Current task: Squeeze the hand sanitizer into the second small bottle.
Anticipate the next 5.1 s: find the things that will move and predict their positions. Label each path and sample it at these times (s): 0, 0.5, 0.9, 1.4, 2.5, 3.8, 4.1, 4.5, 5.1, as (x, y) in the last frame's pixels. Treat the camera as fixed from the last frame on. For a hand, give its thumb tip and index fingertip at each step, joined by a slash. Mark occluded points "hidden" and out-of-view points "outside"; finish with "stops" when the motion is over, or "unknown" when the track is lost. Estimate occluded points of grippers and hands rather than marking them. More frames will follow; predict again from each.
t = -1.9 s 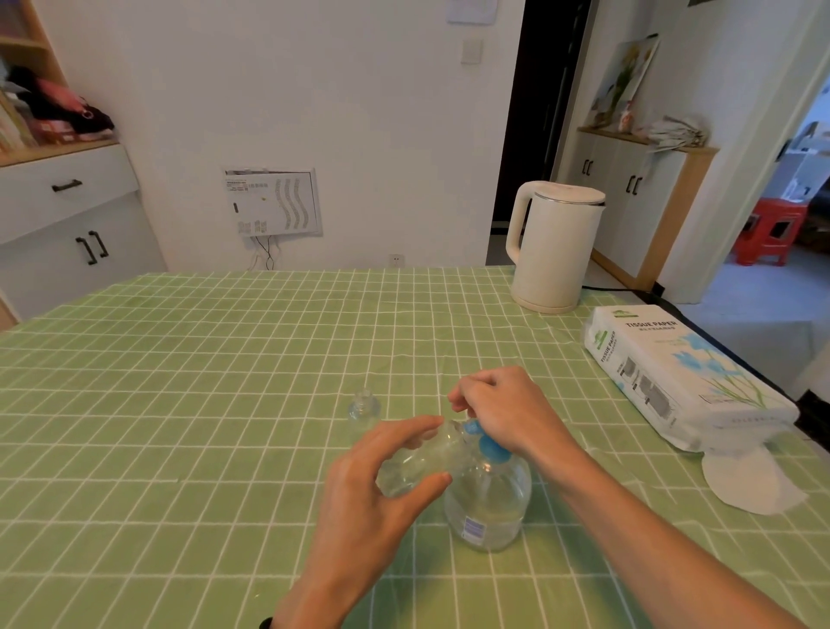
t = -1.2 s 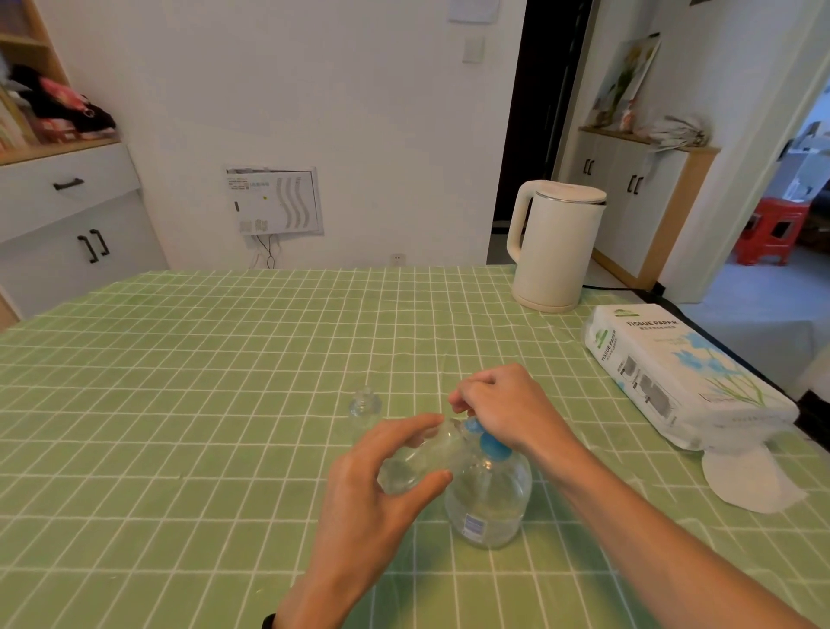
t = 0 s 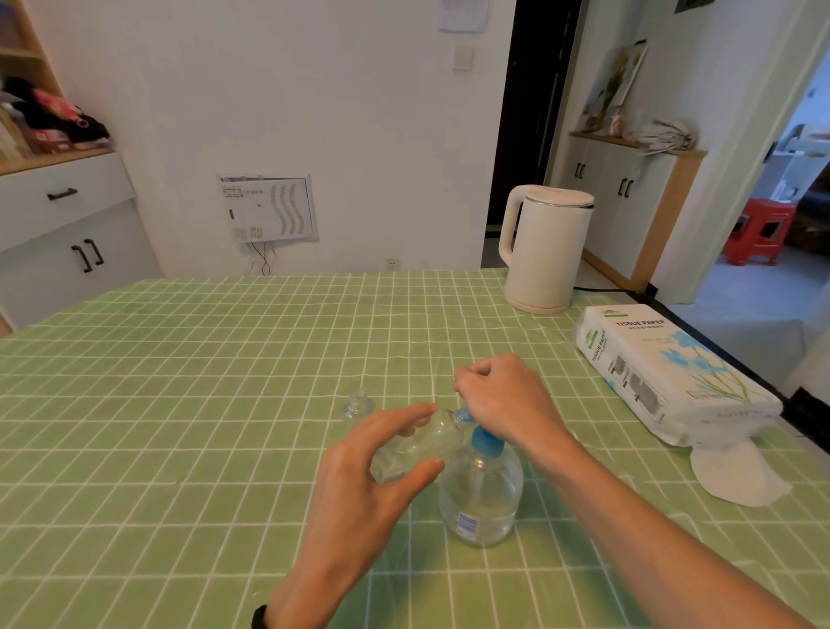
right hand: (462, 378)/(479, 397) (460, 380)/(476, 399) (463, 383)/(466, 404) (459, 351)/(457, 387) (456, 368)/(438, 411) (454, 382)/(453, 404) (454, 381)/(455, 409) (453, 381)/(449, 405) (453, 377)/(459, 401)

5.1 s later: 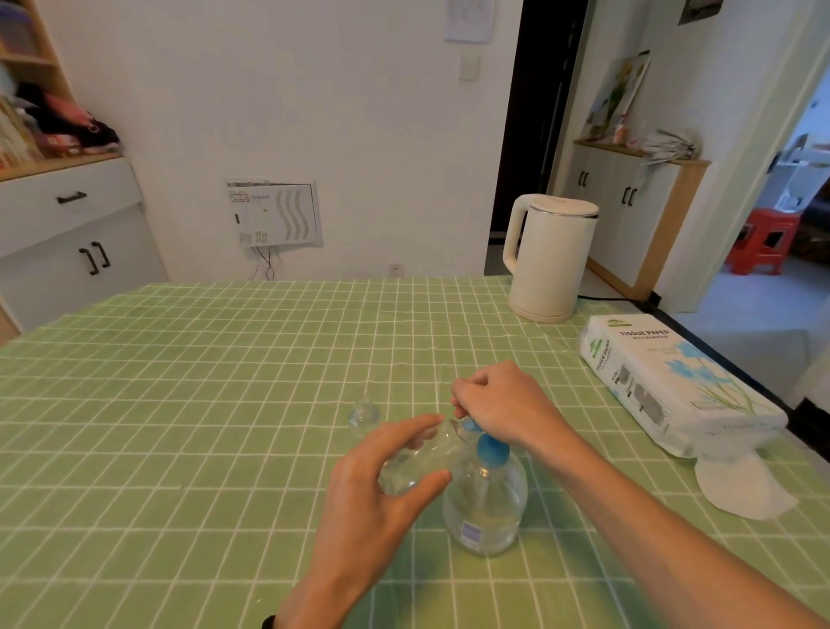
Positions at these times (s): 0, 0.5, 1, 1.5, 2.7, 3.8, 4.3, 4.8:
right hand: (458, 386)/(463, 409) (460, 391)/(454, 419) (455, 389)/(442, 419) (456, 375)/(443, 403) (465, 359)/(442, 388) (500, 399)/(455, 455) (494, 418)/(478, 470) (501, 407)/(456, 458)

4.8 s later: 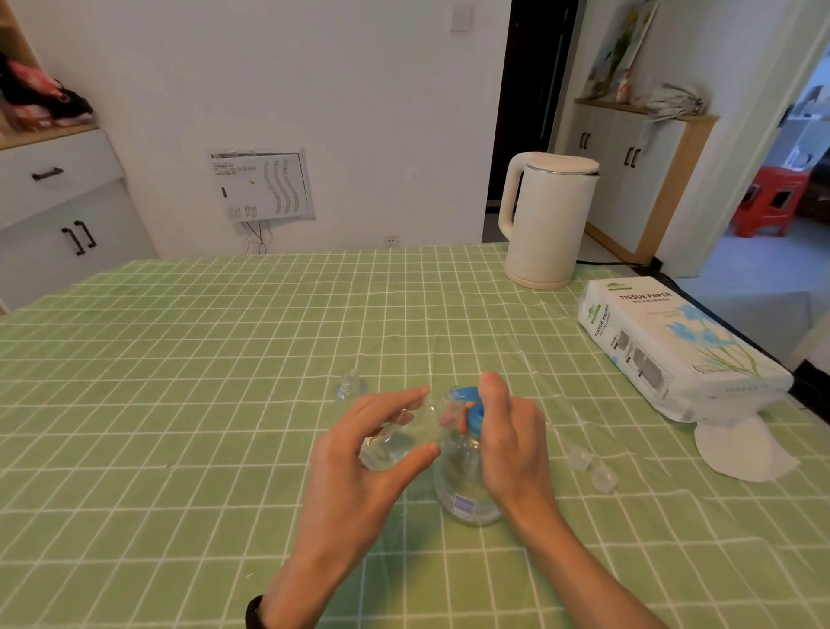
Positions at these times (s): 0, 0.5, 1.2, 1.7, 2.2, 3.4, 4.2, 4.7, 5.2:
right hand: (492, 376)/(446, 430) (495, 370)/(446, 426) (491, 370)/(446, 430) (480, 389)/(460, 434) (491, 370)/(450, 427) (479, 387)/(475, 440) (480, 391)/(472, 442) (493, 373)/(446, 433) (495, 372)/(448, 432)

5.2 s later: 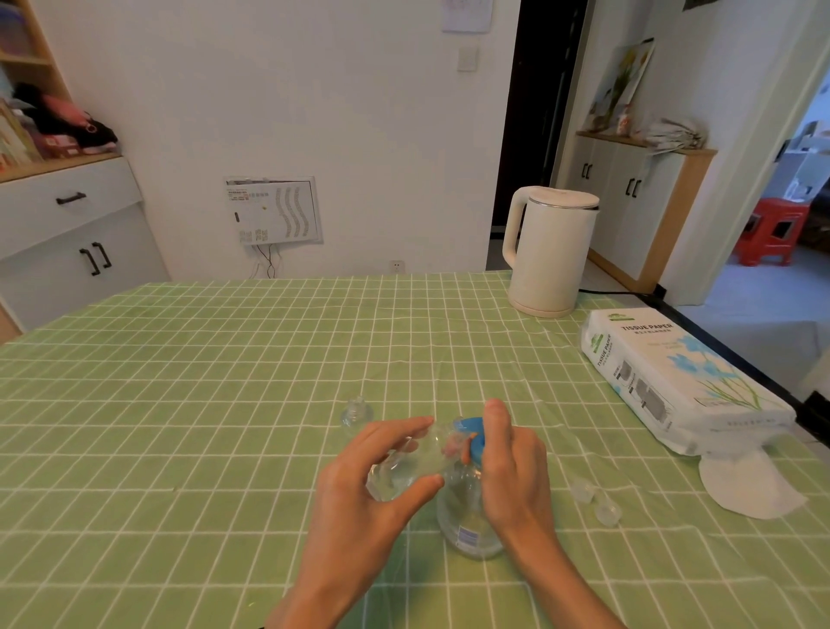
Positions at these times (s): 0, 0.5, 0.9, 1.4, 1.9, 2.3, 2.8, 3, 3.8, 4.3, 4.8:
right hand: (498, 403)/(452, 461) (489, 415)/(467, 467) (498, 403)/(447, 455) (497, 403)/(449, 455) (489, 416)/(473, 470) (496, 402)/(448, 463) (496, 406)/(450, 460) (495, 401)/(451, 462) (490, 405)/(453, 463) stops

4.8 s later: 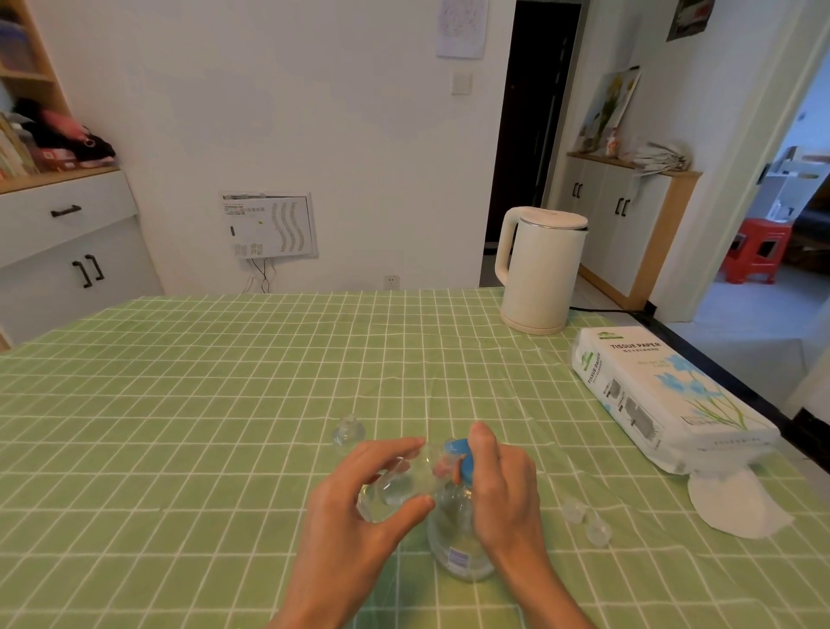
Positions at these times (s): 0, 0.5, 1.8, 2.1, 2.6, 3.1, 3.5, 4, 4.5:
right hand: (476, 427)/(448, 486) (481, 425)/(447, 482) (478, 429)/(439, 483) (480, 422)/(441, 475) (482, 423)/(442, 478) (480, 437)/(465, 492) (480, 419)/(446, 488) (473, 435)/(458, 490) (479, 426)/(441, 477)

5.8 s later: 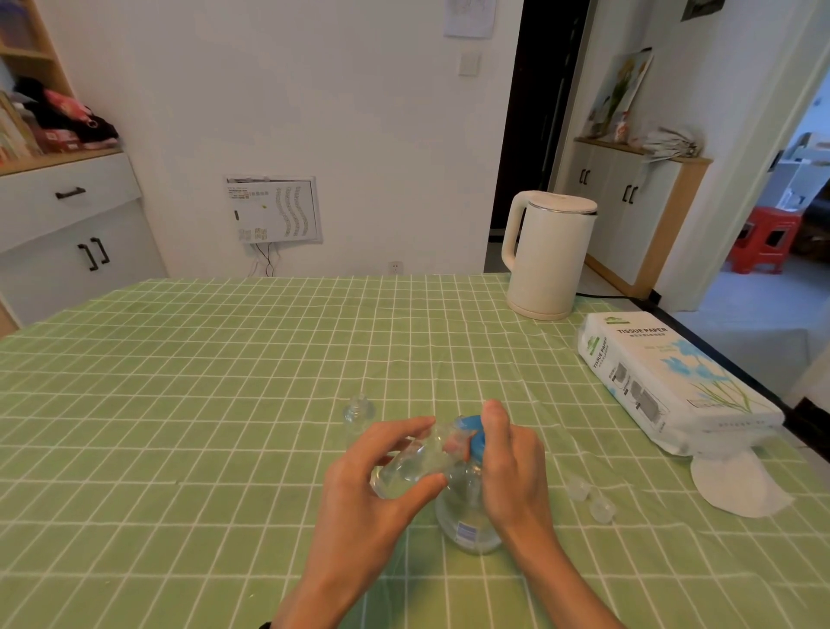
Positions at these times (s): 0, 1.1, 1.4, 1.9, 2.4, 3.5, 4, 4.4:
right hand: (490, 403)/(450, 455) (484, 418)/(468, 461) (491, 399)/(454, 457) (486, 415)/(461, 462) (489, 405)/(452, 457) (489, 411)/(452, 460) (487, 414)/(468, 466) (494, 403)/(452, 456)

